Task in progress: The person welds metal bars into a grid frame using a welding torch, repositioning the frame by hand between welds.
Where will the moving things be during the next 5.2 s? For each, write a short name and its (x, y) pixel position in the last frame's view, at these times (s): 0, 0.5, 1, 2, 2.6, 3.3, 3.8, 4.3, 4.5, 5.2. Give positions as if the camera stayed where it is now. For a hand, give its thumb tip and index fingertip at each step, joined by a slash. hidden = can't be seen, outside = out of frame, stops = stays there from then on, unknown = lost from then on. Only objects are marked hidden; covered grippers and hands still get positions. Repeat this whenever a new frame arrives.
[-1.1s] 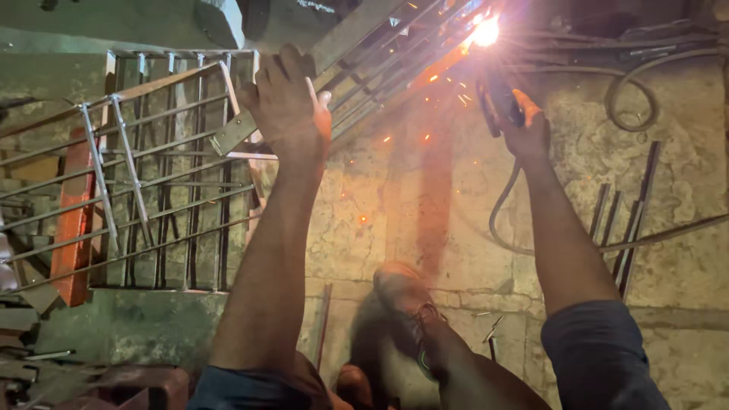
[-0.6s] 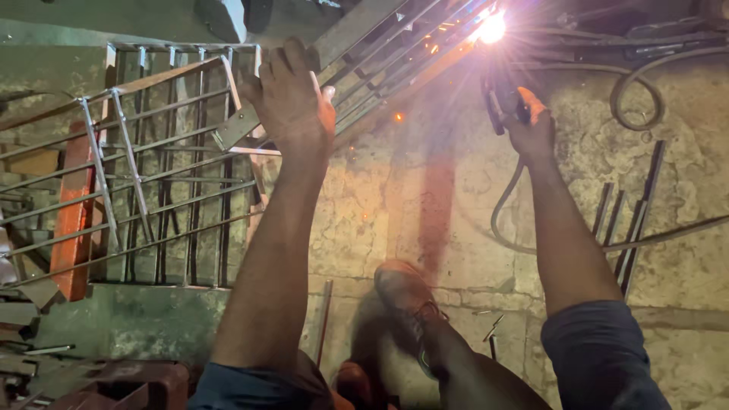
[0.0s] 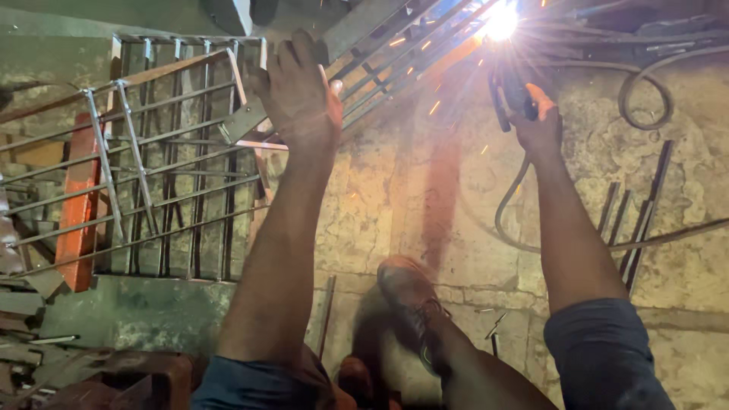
welding electrode holder: (511, 93) (507, 98) (503, 105) (565, 214) (557, 275) stops
rectangular metal grid frame: (378, 59) (376, 63) (379, 72) (388, 80) (399, 102) (397, 156) (411, 169) (410, 231) stops
thin steel bar: hidden hidden hidden hidden hidden (451, 65) (451, 65) (451, 65) (451, 95) (465, 52)
left hand: (336, 81)/(296, 37) (333, 85)/(297, 43) (337, 89)/(301, 49) (339, 97)/(295, 51) (317, 107)/(308, 84) (344, 74)/(328, 84) (372, 84)/(365, 85) (381, 147)/(374, 147) (400, 141)/(382, 136) (382, 133)/(371, 125)
right hand: (508, 115)/(529, 86) (507, 121)/(521, 96) (500, 137)/(509, 112) (520, 221)/(537, 198) (509, 67)/(500, 62) (485, 194)/(480, 190) (486, 220)/(472, 216) (484, 294)/(476, 276) (468, 267)/(467, 248) (449, 251)/(446, 235)

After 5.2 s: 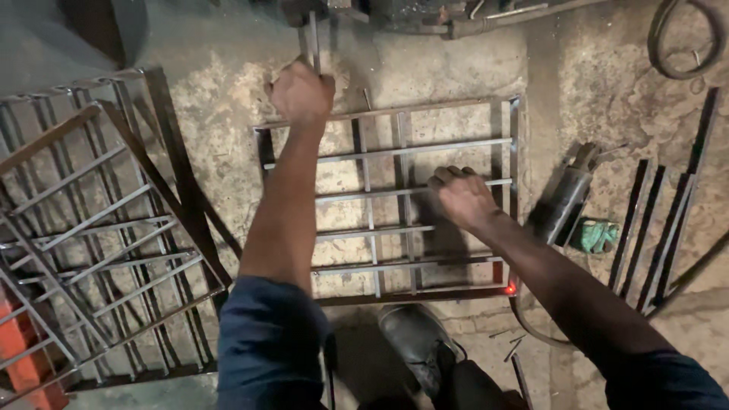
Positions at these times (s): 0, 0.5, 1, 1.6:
thin steel bar: (316, 51) (323, 62) (329, 75) (338, 82)
left hand: (326, 80)/(310, 73) (343, 79)/(331, 77) (346, 82)/(333, 78) (348, 76)/(327, 74)
right hand: (440, 200)/(434, 182) (437, 197)/(432, 185) (442, 197)/(438, 186) (479, 196)/(485, 175)

